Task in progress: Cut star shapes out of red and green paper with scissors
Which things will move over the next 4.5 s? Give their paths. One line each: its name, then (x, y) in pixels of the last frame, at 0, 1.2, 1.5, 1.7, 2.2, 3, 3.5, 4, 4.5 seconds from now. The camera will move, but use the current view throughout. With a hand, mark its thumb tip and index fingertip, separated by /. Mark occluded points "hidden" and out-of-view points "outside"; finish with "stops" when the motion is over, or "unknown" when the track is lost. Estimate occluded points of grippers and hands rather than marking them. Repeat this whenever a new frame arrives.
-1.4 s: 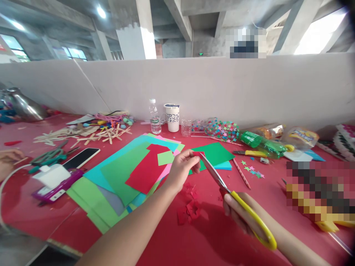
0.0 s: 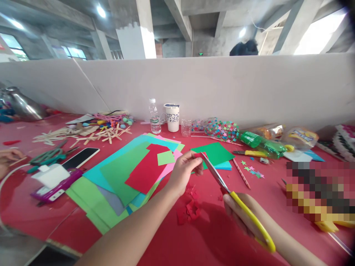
yellow-handled scissors: (231, 195) (230, 200) (232, 194) (239, 187) (245, 183) (236, 189) (231, 195) stops
small red paper piece: (199, 155) (187, 152) (197, 155) (214, 173) (225, 192) (208, 159) (197, 151) (205, 154) (205, 155)
left hand: (202, 159)/(201, 164) (188, 153)/(185, 156) (199, 158)/(195, 160) (216, 179)/(212, 176) (230, 204)/(225, 202) (207, 163)/(205, 167) (197, 155)/(196, 158) (203, 158)/(202, 162) (204, 158)/(202, 163)
right hand: (219, 193)/(231, 215) (221, 202)/(233, 220) (221, 196)/(234, 213) (225, 189)/(237, 204) (229, 189)/(235, 198) (224, 194)/(234, 206) (219, 199)/(236, 210) (220, 198)/(235, 213) (220, 198)/(234, 213)

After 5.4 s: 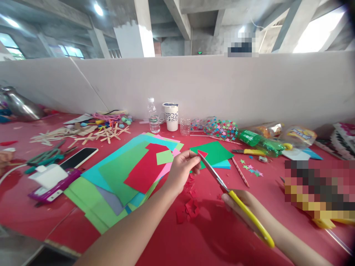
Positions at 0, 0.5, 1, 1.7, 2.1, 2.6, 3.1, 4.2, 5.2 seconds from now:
right hand: (216, 197)/(233, 211) (216, 198)/(233, 210) (221, 193)/(225, 211) (222, 192)/(225, 213) (219, 192)/(228, 214) (216, 192)/(228, 213) (216, 193)/(229, 211) (224, 198)/(228, 215) (220, 193)/(231, 213)

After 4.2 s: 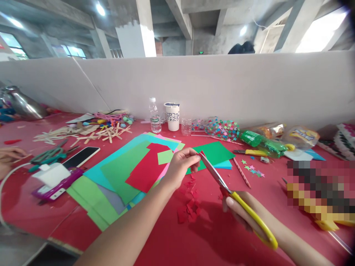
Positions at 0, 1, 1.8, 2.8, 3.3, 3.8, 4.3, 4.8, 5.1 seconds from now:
yellow-handled scissors: (232, 195) (234, 193) (234, 194) (233, 193) (233, 194) (231, 194) (232, 193) (234, 189) (243, 179)
small red paper piece: (201, 154) (202, 153) (201, 154) (202, 154) (203, 155) (205, 155) (205, 155) (202, 158) (218, 187)
left hand: (199, 157)/(199, 160) (200, 157)/(200, 160) (199, 157)/(198, 160) (199, 157)/(199, 160) (200, 156)/(198, 159) (203, 159)/(200, 163) (203, 158)/(201, 162) (203, 158)/(202, 161) (217, 187)/(217, 190)
right hand: (226, 198)/(229, 216) (222, 194)/(233, 214) (219, 193)/(234, 214) (220, 194)/(233, 213) (222, 194)/(231, 213) (222, 193)/(230, 214) (218, 192)/(232, 213) (221, 189)/(231, 209) (232, 178)/(234, 195)

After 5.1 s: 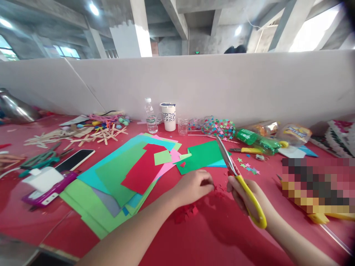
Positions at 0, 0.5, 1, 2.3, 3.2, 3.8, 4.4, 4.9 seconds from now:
yellow-handled scissors: (238, 177) (236, 178) (243, 171) (240, 169) (239, 168) (232, 176) (230, 182) (230, 181)
dark green paper sheet: (204, 156) (204, 156) (207, 154) (210, 156) (203, 153) (194, 147) (208, 137) (212, 135)
left hand: (213, 186)/(213, 189) (205, 180)/(208, 182) (189, 170)/(191, 159) (189, 176)/(183, 183) (188, 169)/(183, 160) (188, 156)/(183, 148) (192, 156)/(190, 144) (192, 158)/(192, 146)
right hand: (227, 177)/(229, 193) (224, 179)/(231, 193) (235, 169)/(232, 182) (231, 168)/(229, 180) (231, 168)/(230, 180) (223, 181)/(237, 189) (223, 187)/(238, 198) (222, 184)/(232, 201)

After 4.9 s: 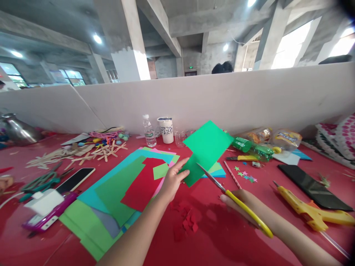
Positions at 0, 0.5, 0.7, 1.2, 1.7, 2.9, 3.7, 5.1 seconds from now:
yellow-handled scissors: (227, 192) (226, 193) (225, 193) (231, 186) (240, 175) (240, 177) (242, 176) (239, 185)
dark green paper sheet: (206, 147) (207, 167) (208, 167) (210, 169) (209, 168) (159, 161) (155, 162) (155, 162)
small dark green paper square: hidden hidden hidden (218, 192) (224, 182) (223, 182) (224, 180) (216, 189)
left hand: (190, 171)/(189, 159) (195, 178)/(191, 162) (196, 179)/(190, 163) (205, 185)/(203, 186) (208, 190)/(199, 172) (170, 177)/(164, 165) (194, 178)/(190, 162) (213, 190)/(213, 191)
right hand: (219, 195)/(231, 212) (218, 196)/(231, 218) (217, 194)/(233, 216) (222, 194)/(233, 199) (230, 183)/(238, 191) (230, 184)/(238, 192) (232, 182)/(239, 190) (227, 187)/(237, 198)

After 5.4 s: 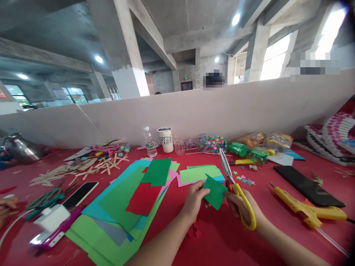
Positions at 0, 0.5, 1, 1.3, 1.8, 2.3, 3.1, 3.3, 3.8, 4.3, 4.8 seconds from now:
yellow-handled scissors: (235, 187) (240, 184) (232, 192) (230, 189) (230, 196) (231, 202) (231, 206) stops
small dark green paper square: (215, 192) (213, 189) (213, 187) (205, 176) (188, 169) (187, 168) (188, 170) (188, 170) (189, 171) stops
left hand: (210, 188)/(211, 190) (220, 192)/(223, 195) (219, 193)/(219, 198) (211, 181)/(210, 187) (194, 174)/(193, 176) (193, 173)/(194, 177) (196, 175)/(198, 182) (197, 175)/(197, 181) (197, 176)/(199, 183) stops
right hand: (224, 192)/(235, 206) (225, 189)/(235, 209) (222, 199)/(228, 203) (220, 189)/(230, 200) (220, 204)/(234, 211) (221, 207)/(238, 218) (220, 207)/(235, 225) (220, 209)/(237, 224) (221, 206)/(233, 225) (221, 208)/(232, 226) (220, 208)/(236, 224)

